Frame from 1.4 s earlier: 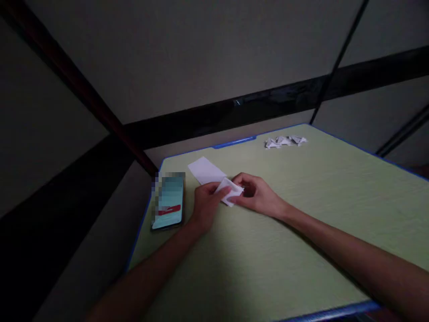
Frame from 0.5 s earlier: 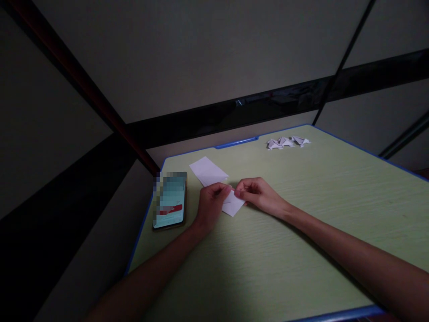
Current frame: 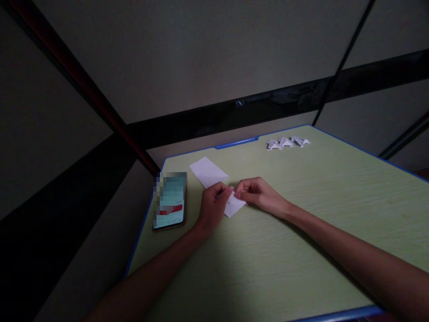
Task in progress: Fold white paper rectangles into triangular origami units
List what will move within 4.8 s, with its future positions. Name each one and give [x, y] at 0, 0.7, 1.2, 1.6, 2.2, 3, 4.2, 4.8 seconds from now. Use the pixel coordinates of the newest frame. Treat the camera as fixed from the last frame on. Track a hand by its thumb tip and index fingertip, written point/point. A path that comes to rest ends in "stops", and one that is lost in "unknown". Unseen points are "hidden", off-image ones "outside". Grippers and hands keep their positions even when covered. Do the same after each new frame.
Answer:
folded white paper piece: [234, 203] [232, 201] [233, 204] [235, 199] [230, 187] [231, 189] [235, 195] [235, 196]
left hand: [232, 188]/[228, 200] [228, 183]/[227, 195] [232, 185]/[223, 202] [232, 184]/[224, 200] [230, 183]/[230, 190] [231, 185]/[232, 191] [239, 192]/[236, 203] [240, 194]/[235, 203]
right hand: [234, 196]/[239, 200] [233, 191]/[239, 196] [232, 190]/[239, 198] [235, 186]/[240, 194] [236, 191]/[237, 180] [241, 189]/[235, 184] [238, 188]/[242, 189] [237, 187]/[242, 188]

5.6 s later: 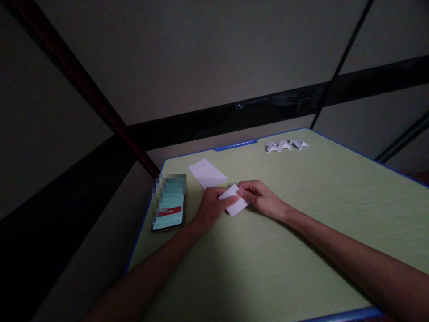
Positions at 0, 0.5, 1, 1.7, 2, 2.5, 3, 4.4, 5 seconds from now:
folded white paper piece: [234, 199] [230, 191] [235, 185] [227, 186] [229, 187] [229, 186] [229, 187] [227, 190] [229, 191]
left hand: [239, 198]/[233, 205] [231, 189]/[229, 191] [237, 193]/[236, 194] [230, 188]/[231, 190] [231, 188]/[231, 195] [233, 188]/[234, 188] [231, 187]/[234, 186] [237, 192]/[236, 190] [237, 193]/[236, 191]
right hand: [234, 191]/[243, 202] [235, 193]/[242, 191] [239, 189]/[247, 174] [235, 193]/[242, 180] [235, 193]/[243, 181] [235, 190]/[236, 188] [239, 190]/[235, 194] [234, 188]/[239, 192] [235, 190]/[240, 195]

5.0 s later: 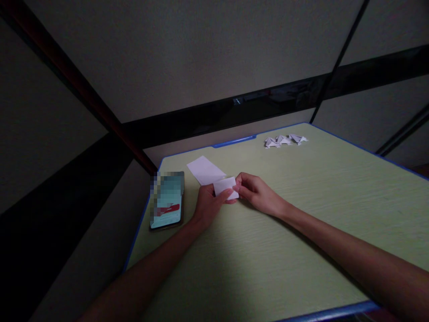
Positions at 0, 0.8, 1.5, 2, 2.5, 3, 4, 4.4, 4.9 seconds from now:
folded white paper piece: [227, 188] [226, 187] [225, 185] [230, 194] [233, 194] [233, 194] [231, 193] [226, 187] [232, 180]
left hand: [236, 190]/[234, 187] [231, 187]/[231, 193] [228, 184]/[228, 187] [234, 191]/[232, 198] [235, 193]/[235, 201] [237, 191]/[235, 201] [233, 189]/[232, 197] [227, 184]/[225, 186] [229, 185]/[225, 196]
right hand: [233, 187]/[238, 191] [231, 189]/[239, 203] [237, 187]/[236, 180] [238, 193]/[235, 193] [235, 185]/[237, 188] [233, 184]/[237, 188] [232, 181]/[239, 197] [229, 194]/[235, 192] [234, 190]/[244, 171]

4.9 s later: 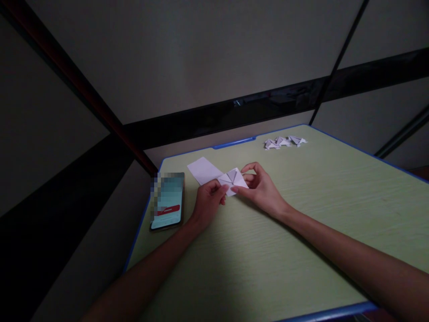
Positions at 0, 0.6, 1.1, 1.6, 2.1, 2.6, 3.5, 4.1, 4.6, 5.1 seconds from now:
folded white paper piece: [232, 181] [226, 189] [228, 188] [227, 187] stops
left hand: [229, 186]/[225, 197] [228, 185]/[227, 194] [232, 187]/[231, 193] [232, 186]/[232, 188] [228, 183]/[231, 185] [233, 189]/[234, 189] [230, 186]/[231, 185] [231, 188]/[233, 188] [231, 187]/[231, 189] [233, 188]/[231, 194]
right hand: [234, 191]/[244, 172] [230, 197]/[235, 186] [233, 193]/[240, 183] [233, 188]/[237, 187] [239, 192]/[232, 196] [242, 195]/[234, 202] [234, 189]/[236, 194] [229, 192]/[234, 190] [232, 190]/[236, 193] [232, 192]/[241, 195]

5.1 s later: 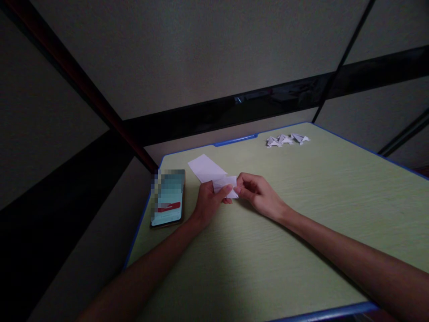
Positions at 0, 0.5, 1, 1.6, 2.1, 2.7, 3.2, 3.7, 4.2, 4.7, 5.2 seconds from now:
folded white paper piece: [226, 186] [226, 187] [231, 194] [227, 187] [228, 186] [228, 192] stops
left hand: [234, 186]/[233, 192] [234, 186]/[232, 193] [234, 189]/[234, 198] [231, 185]/[231, 189] [231, 185]/[232, 188] [233, 189]/[233, 193] [235, 188]/[233, 197] [237, 189]/[231, 198] [234, 187]/[230, 198] [233, 187]/[229, 198] [235, 189]/[230, 201]
right hand: [234, 189]/[243, 193] [229, 196]/[238, 205] [234, 193]/[235, 208] [229, 198]/[239, 204] [234, 188]/[237, 185] [239, 190]/[235, 192] [236, 187]/[236, 187] [235, 185]/[236, 186] [236, 181]/[238, 185] stops

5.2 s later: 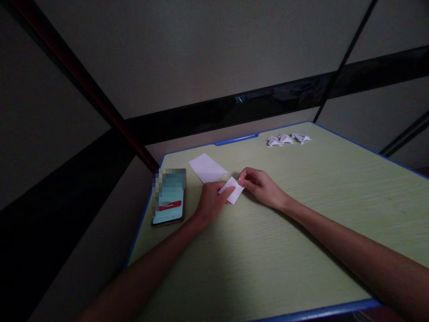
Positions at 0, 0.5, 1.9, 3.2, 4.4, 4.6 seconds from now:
folded white paper piece: [232, 190] [233, 191] [233, 190] [229, 181] [230, 190] [230, 189]
left hand: [235, 187]/[231, 200] [236, 187]/[231, 201] [238, 189]/[236, 193] [236, 184]/[236, 186] [236, 188]/[236, 191] [236, 186]/[236, 193]
right hand: [238, 181]/[241, 184] [237, 181]/[241, 184] [237, 184]/[242, 190] [237, 186]/[243, 180] [240, 187]/[239, 193] [242, 191]/[238, 196]

